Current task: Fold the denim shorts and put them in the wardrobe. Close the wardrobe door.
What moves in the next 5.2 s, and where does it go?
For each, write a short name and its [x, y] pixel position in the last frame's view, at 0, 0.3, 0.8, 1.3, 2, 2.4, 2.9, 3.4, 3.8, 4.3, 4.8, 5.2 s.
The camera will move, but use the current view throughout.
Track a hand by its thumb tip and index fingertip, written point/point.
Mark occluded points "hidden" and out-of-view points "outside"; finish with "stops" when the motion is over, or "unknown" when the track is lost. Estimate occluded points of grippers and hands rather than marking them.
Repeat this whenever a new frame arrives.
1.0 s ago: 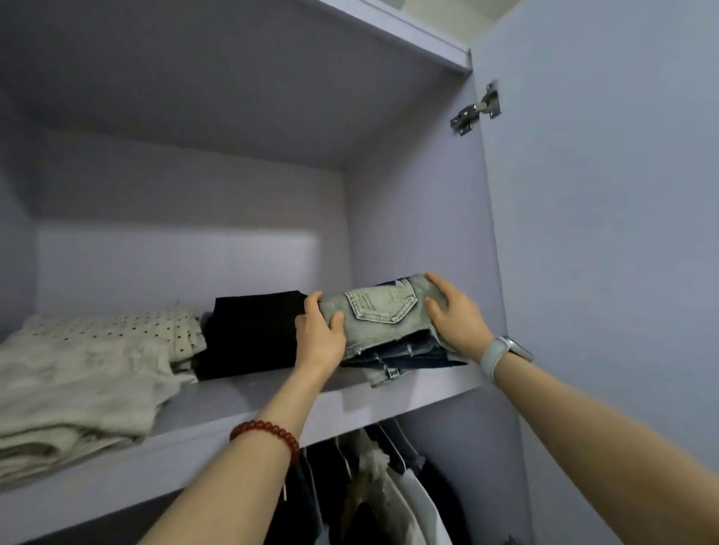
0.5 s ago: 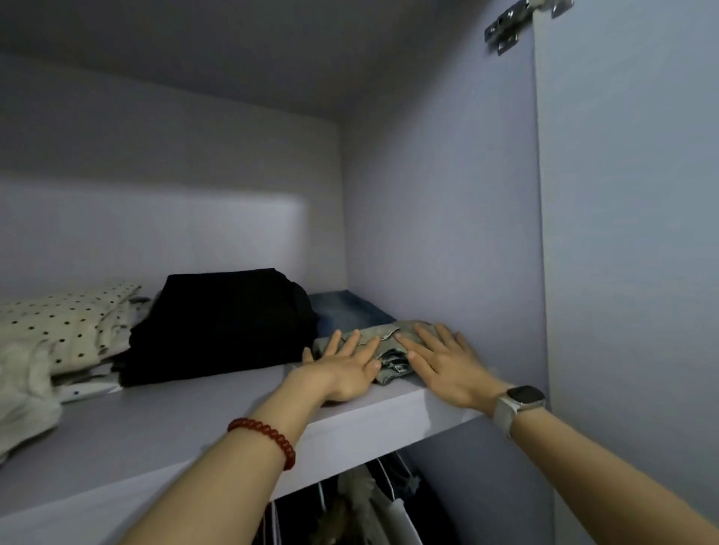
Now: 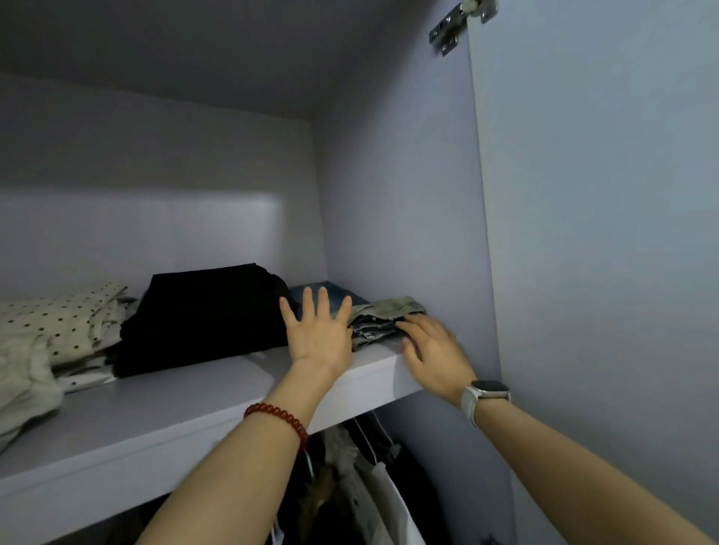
folded light denim shorts: [384, 319] [365, 320] [365, 320] [365, 320] hidden hidden hidden hidden hidden hidden hidden hidden
plain white wardrobe door: [607, 264] [607, 264] outside hidden [435, 469] [410, 380] [425, 434] stops
left hand: [350, 324]/[347, 291] [408, 456]/[393, 408] unknown
right hand: [405, 338]/[395, 319] [528, 441]/[490, 414] unknown

